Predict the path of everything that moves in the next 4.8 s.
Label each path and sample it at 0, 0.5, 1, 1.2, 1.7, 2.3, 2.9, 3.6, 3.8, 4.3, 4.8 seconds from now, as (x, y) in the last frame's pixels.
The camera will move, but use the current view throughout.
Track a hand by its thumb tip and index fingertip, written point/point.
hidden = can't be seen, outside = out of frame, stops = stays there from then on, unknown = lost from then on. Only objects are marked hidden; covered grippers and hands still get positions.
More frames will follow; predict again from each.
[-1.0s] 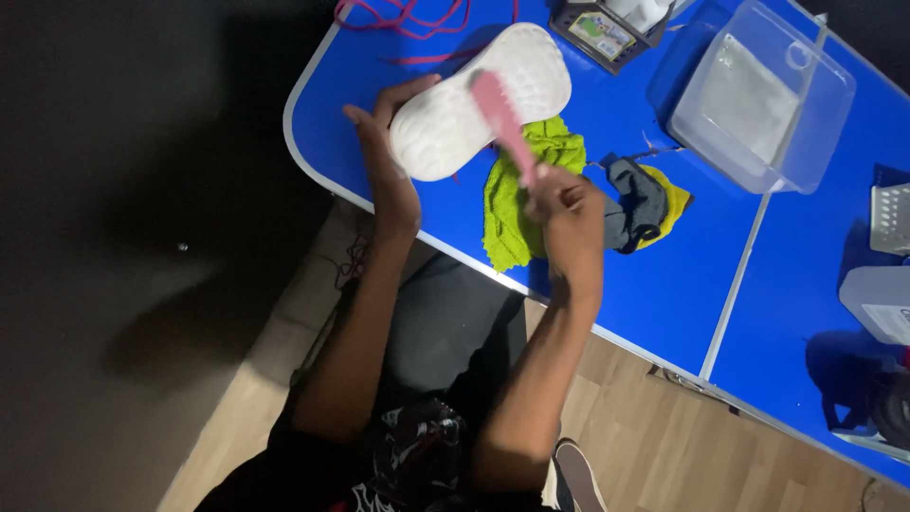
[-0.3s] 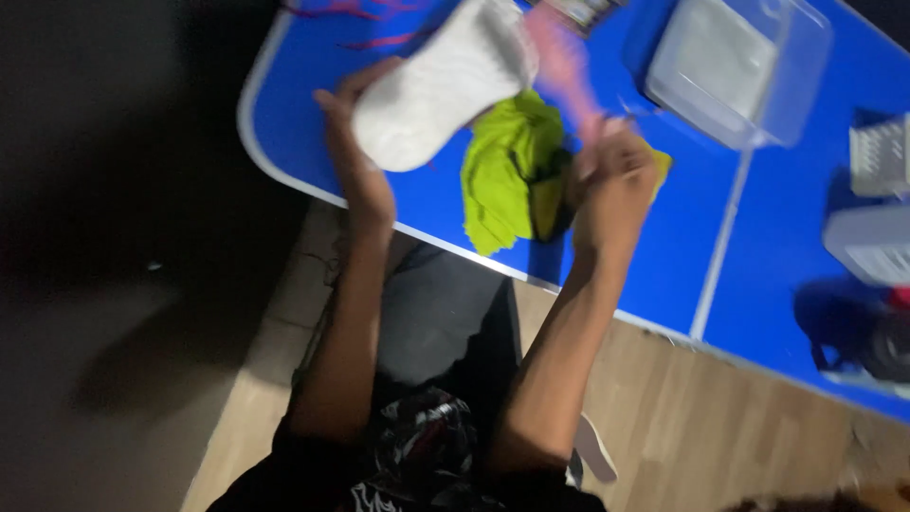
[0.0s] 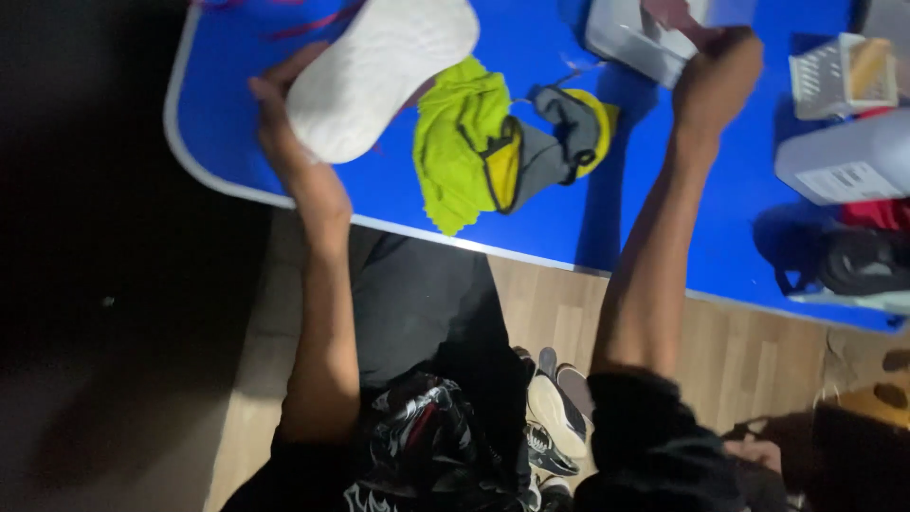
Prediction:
pink shoe with white sole: (378, 68) (376, 68) (373, 69) (368, 69) (366, 69) (358, 72) (355, 67) (353, 72) (341, 67) (357, 55) (353, 57)
pink scrub brush: (682, 20) outside (446, 83) (407, 78) (390, 118) (394, 103) (350, 131) (373, 113) (393, 52) outside (398, 39)
left hand: (260, 96)/(320, 55) (264, 103)/(312, 58) (277, 101)/(299, 54) (267, 102)/(296, 57) (262, 101)/(298, 56) (254, 107)/(305, 63) (258, 106)/(295, 60) (275, 94)/(309, 64) (268, 92)/(299, 60) (267, 85)/(304, 54) (264, 83)/(302, 50)
right hand: (709, 44)/(697, 54) (711, 9)/(696, 10) (511, 104)/(490, 121) (459, 110)/(436, 117) (445, 144)/(432, 158) (440, 152)/(424, 174) (411, 147)/(408, 179) (400, 110)/(393, 97) (412, 40)/(410, 41) outside outside

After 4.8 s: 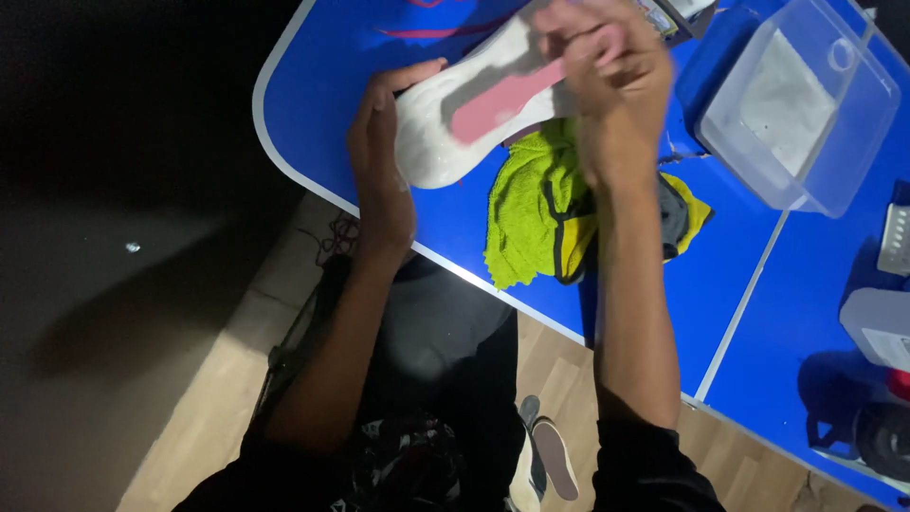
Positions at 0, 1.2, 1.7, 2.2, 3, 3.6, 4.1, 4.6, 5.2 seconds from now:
pink shoe with white sole: (483, 100) (525, 102) (525, 103) (525, 104) (524, 99) (513, 91) (513, 92) stops
pink scrub brush: (529, 88) outside (596, 61) (595, 56) (612, 63) (637, 66) (606, 74) (633, 87) (609, 70)
left hand: (384, 102)/(430, 73) (405, 106)/(438, 67) (407, 103)/(445, 67) (408, 105)/(439, 69) (469, 122)/(448, 79) (490, 164)/(421, 57) (490, 164)/(426, 59) (481, 168)/(436, 65) (489, 168)/(450, 76)
right hand: (568, 40)/outside (624, 29)/(651, 10) (635, 43)/(648, 46) (632, 39)/(661, 12) (645, 56)/(668, 46) (663, 59)/(673, 50) (632, 66)/(625, 73) (653, 80)/(648, 87) (627, 76)/(613, 99)

